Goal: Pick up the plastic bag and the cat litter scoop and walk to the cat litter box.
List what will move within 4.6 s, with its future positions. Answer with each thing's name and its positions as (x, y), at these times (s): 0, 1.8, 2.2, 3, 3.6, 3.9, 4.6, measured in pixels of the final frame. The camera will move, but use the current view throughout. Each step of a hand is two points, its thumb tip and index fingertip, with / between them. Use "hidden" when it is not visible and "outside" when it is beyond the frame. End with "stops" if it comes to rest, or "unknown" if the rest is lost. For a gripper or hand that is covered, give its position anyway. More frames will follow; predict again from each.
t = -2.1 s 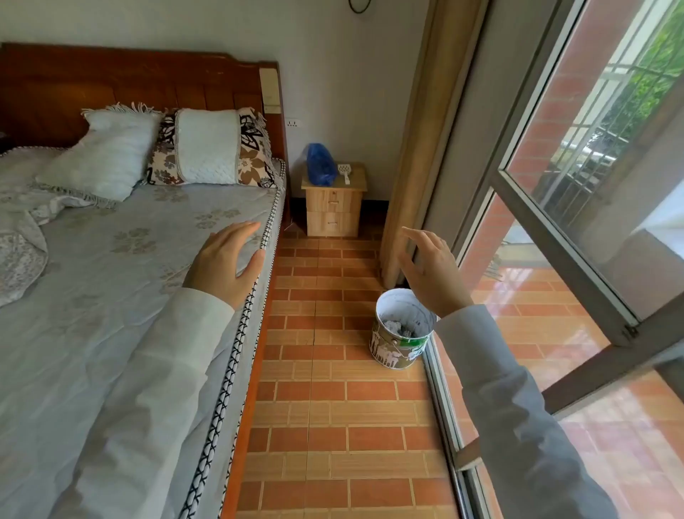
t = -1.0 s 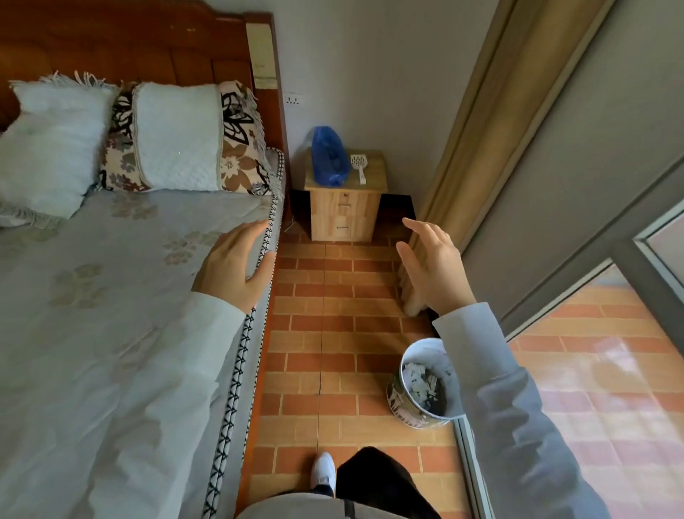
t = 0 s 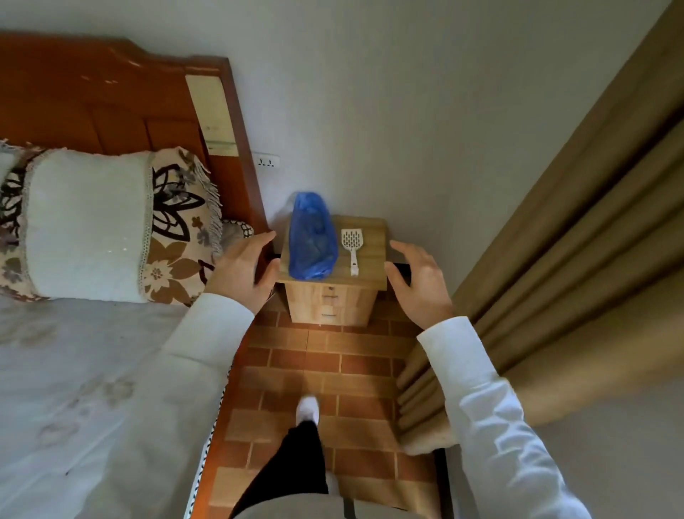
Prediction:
blue plastic bag: (312, 238) (311, 231) (310, 228) (281, 232) (235, 325) (192, 477) outside
white slotted litter scoop: (353, 247) (350, 243) (352, 216) (302, 185) (218, 268) (146, 411) outside
left hand: (274, 261)/(270, 234) (307, 259)/(302, 263) (294, 236)/(286, 249) (252, 240)/(248, 252) (215, 395)/(219, 388) outside unknown
right hand: (389, 263)/(392, 242) (351, 253)/(351, 254) (354, 226)/(355, 228) (311, 188)/(312, 196) (236, 267)/(241, 274) (173, 395)/(179, 400) outside

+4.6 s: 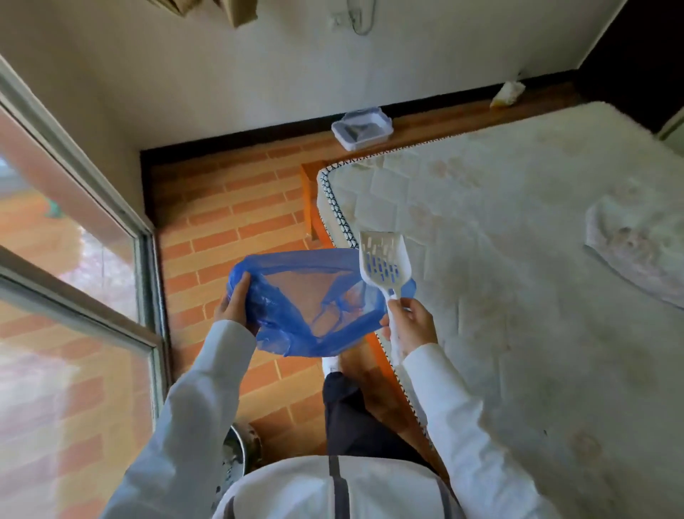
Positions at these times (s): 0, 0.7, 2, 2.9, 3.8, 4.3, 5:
blue plastic bag: (315, 301) (259, 155) (260, 6) (330, 5) (354, 1) (357, 2) (339, 45)
white slotted litter scoop: (388, 278) (310, 120) outside outside outside outside (349, 51)
left hand: (249, 274)/(252, 279) (204, 131)/(210, 134) outside outside outside outside/(340, 6) (330, 45)/(326, 64)
right hand: (392, 298)/(388, 303) (317, 132)/(315, 139) (296, 2)/(296, 7) outside outside outside/(376, 5) (354, 50)/(357, 56)

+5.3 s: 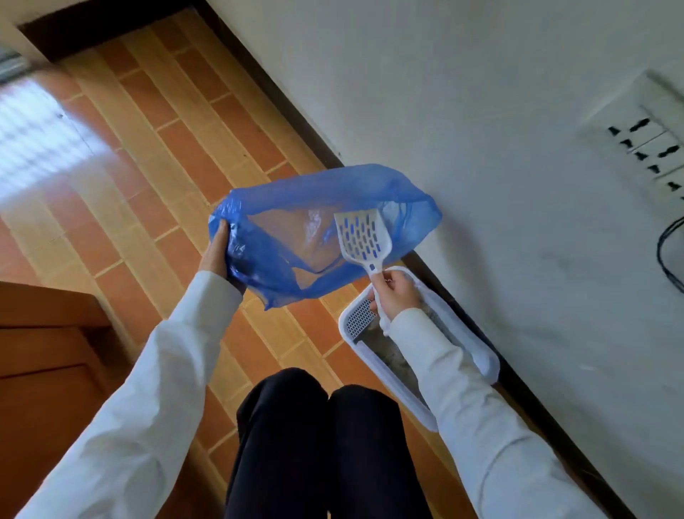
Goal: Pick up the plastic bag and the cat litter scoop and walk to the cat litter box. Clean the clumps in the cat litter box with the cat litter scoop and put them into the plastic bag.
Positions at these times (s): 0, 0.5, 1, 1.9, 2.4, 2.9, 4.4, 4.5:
blue plastic bag: (318, 231) (323, 269) (322, 281) stops
white slotted litter scoop: (369, 254) (347, 272) (352, 286) (438, 376) (412, 373) (423, 358) (359, 285) (353, 283)
left hand: (227, 217)/(249, 223) (274, 261)/(287, 264) (285, 294)/(260, 276) (379, 327)/(383, 317) (383, 331)/(384, 321) (374, 325)/(376, 315) (322, 307)/(321, 295) (323, 306)/(323, 292)
right hand: (374, 272)/(373, 284) (353, 283)/(353, 289) (358, 299)/(358, 302) (448, 385)/(449, 392) (421, 380)/(423, 384) (427, 374)/(428, 379) (368, 297)/(372, 298) (362, 292)/(366, 288)

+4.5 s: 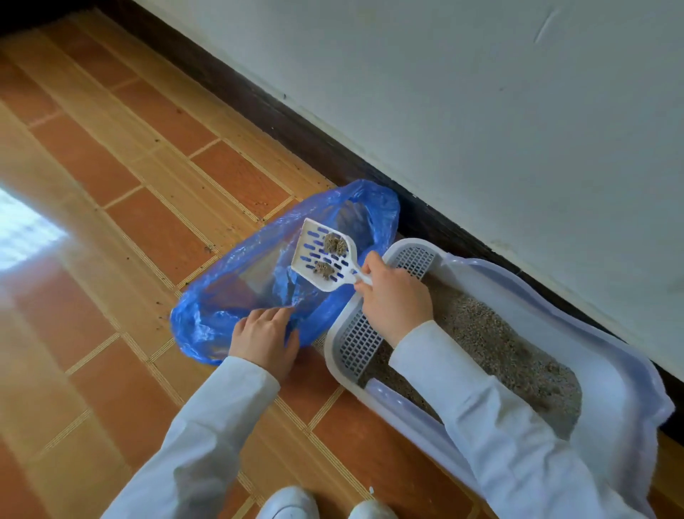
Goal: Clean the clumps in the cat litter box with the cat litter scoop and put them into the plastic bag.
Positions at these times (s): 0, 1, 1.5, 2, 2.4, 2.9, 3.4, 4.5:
white slotted litter scoop: (338, 264) (502, 375) (477, 419) (440, 385) (493, 366) (498, 342) (352, 267) (501, 350)
left hand: (294, 324)/(291, 300) (370, 331)/(373, 316) (384, 334)/(385, 322) (375, 330)/(380, 320) (379, 333)/(380, 322) (366, 329)/(370, 319) (288, 329)/(289, 310) (362, 319)/(366, 309)
right hand: (358, 277)/(365, 269) (529, 394)/(537, 403) (499, 423)/(507, 433) (464, 410)/(473, 412) (521, 406)/(526, 410) (520, 383)/(520, 387) (374, 289)/(381, 294) (525, 370)/(526, 382)

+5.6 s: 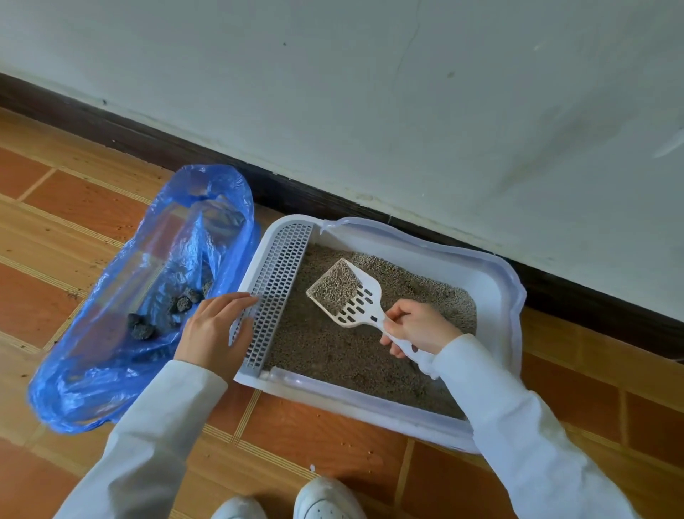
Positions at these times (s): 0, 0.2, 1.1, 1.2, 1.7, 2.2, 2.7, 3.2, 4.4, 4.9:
white slotted litter scoop: (360, 304) (376, 301) (313, 300) (301, 316) (340, 325) (367, 293) (245, 255) (171, 256) (452, 371) (417, 340)
left hand: (249, 315)/(256, 303) (252, 319)/(262, 300) (239, 327)/(248, 310) (240, 328)/(249, 312) (240, 323)/(248, 306) (248, 321)/(258, 303) (186, 329)/(195, 315) (176, 340)/(182, 319) (334, 309)/(342, 297) (325, 309)/(333, 296)
right hand: (385, 322)/(385, 327) (401, 316)/(399, 322) (335, 312)/(339, 313) (330, 323)/(332, 326) (365, 334)/(366, 338) (394, 312)/(394, 319) (273, 267)/(279, 272) (226, 268)/(219, 262) (471, 367)/(473, 366) (438, 347)/(437, 360)

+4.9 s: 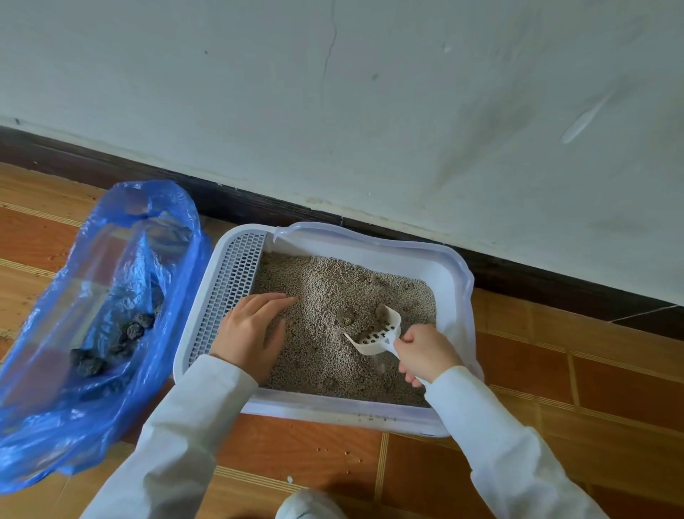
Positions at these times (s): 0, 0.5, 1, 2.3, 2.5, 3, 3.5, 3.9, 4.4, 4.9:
white slotted litter scoop: (379, 335) (376, 318) (373, 296) (239, 272) (167, 275) (113, 276) (212, 259) (361, 306) (373, 373) (301, 359)
left hand: (283, 317)/(291, 302) (270, 315)/(276, 300) (251, 320)/(259, 303) (151, 352)/(160, 335) (124, 370)/(134, 355) (114, 378)/(128, 363) (146, 352)/(160, 334) (224, 323)/(234, 307) (257, 322)/(265, 308) (221, 321)/(232, 305)
right hand: (400, 339)/(401, 352) (397, 339)/(396, 345) (400, 320)/(397, 325) (270, 286)/(270, 291) (197, 282)/(207, 287) (177, 286)/(157, 273) (235, 269)/(237, 260) (385, 312)/(384, 313) (395, 362)/(395, 370) (320, 357)/(325, 355)

